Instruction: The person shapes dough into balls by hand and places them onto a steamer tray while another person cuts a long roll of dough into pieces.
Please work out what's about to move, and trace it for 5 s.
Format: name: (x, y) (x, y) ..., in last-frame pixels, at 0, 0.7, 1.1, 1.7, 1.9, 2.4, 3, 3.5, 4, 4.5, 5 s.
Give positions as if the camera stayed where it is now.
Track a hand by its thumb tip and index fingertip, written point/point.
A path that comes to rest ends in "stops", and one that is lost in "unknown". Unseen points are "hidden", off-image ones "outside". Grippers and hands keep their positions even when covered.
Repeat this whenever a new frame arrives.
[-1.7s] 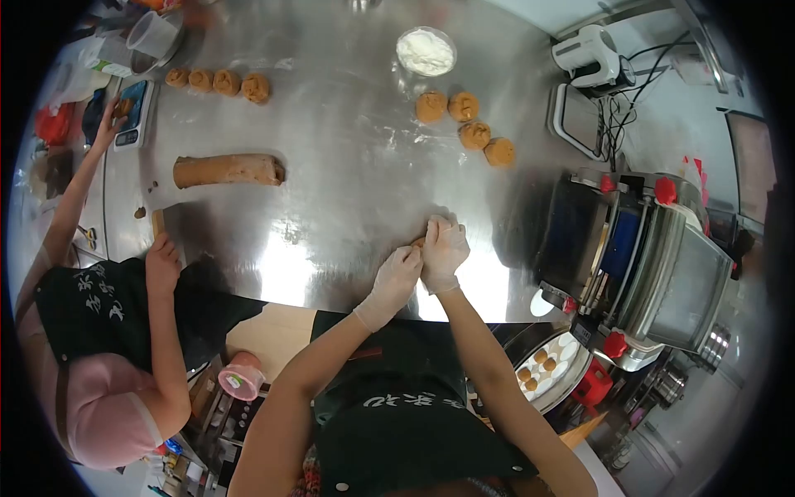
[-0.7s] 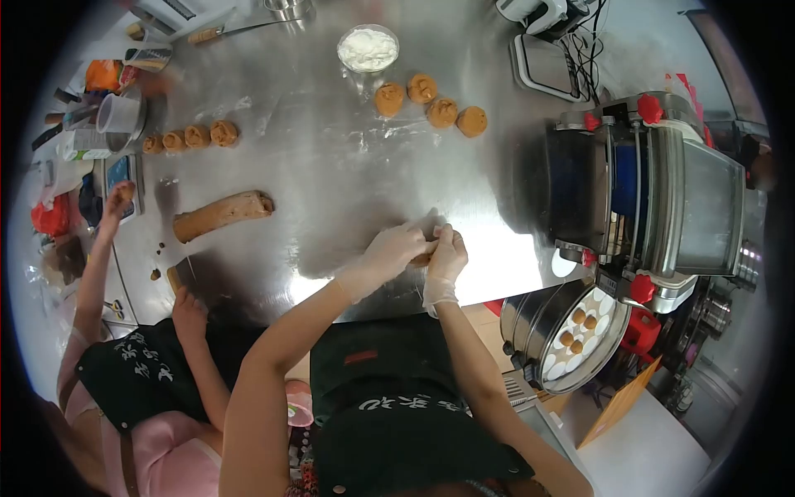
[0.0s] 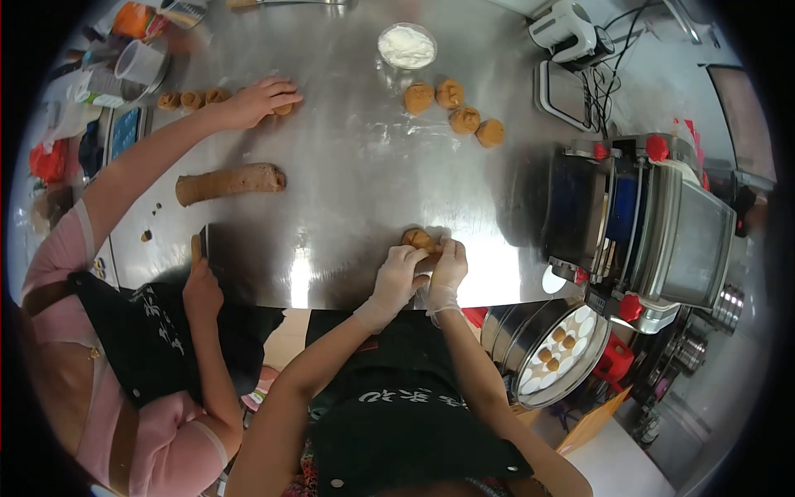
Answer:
brown dough piece: (420, 244) (412, 239) (416, 231) (439, 226) (443, 229) (453, 242) (451, 254) (442, 243) (434, 252) (447, 270) (462, 291)
left hand: (422, 275)/(425, 251) (415, 246)/(411, 232) (418, 237)/(418, 224) (436, 235)/(434, 215) (441, 236)/(442, 215) (448, 260)/(459, 238) (447, 262)/(458, 237) (440, 256)/(451, 230) (431, 257)/(441, 228) (444, 284)/(465, 240) (468, 288)/(469, 274)
right hand: (447, 240)/(440, 239) (389, 204)/(399, 209) (405, 190)/(420, 203) (449, 189)/(448, 198) (453, 196)/(454, 204) (466, 220)/(464, 225) (470, 230)/(468, 233) (461, 219)/(459, 226) (454, 221)/(454, 228) (466, 275)/(464, 272) (495, 297)/(478, 268)

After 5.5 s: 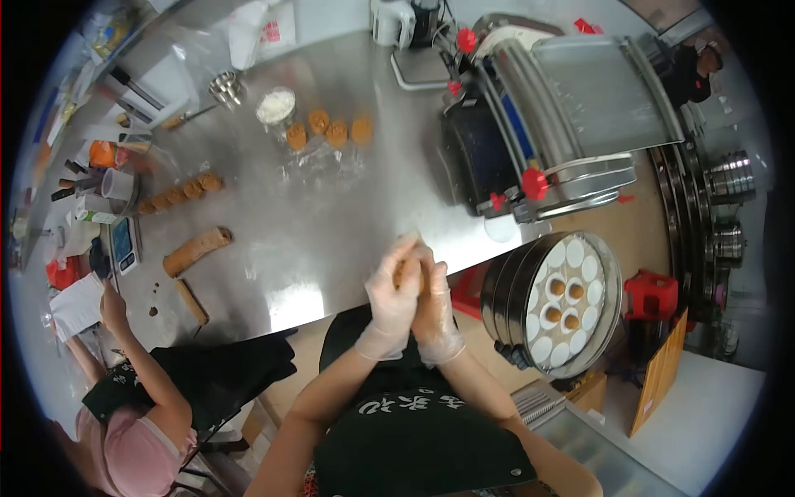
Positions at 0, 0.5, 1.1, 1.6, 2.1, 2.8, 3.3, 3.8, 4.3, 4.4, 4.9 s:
brown dough piece: (407, 272) (471, 282) hidden hidden hidden (431, 300) (433, 299) (439, 297) (437, 301) (430, 293) (424, 293)
left hand: (426, 268)/(415, 238) (488, 275)/(492, 252) (465, 282)/(458, 239) (438, 280)/(431, 238) (439, 277)/(429, 236) (454, 294)/(463, 253) (452, 291)/(470, 254) (455, 288)/(470, 249) (466, 299)/(475, 250) (459, 291)/(464, 244) (438, 286)/(444, 241)
right hand: (438, 259)/(404, 246) (513, 276)/(477, 243) (484, 271)/(444, 242) (452, 274)/(424, 243) (454, 280)/(421, 250) (448, 258)/(408, 245) (446, 253)/(407, 249) (459, 257)/(415, 245) (450, 256)/(414, 245) (459, 256)/(425, 238) (448, 261)/(412, 241)

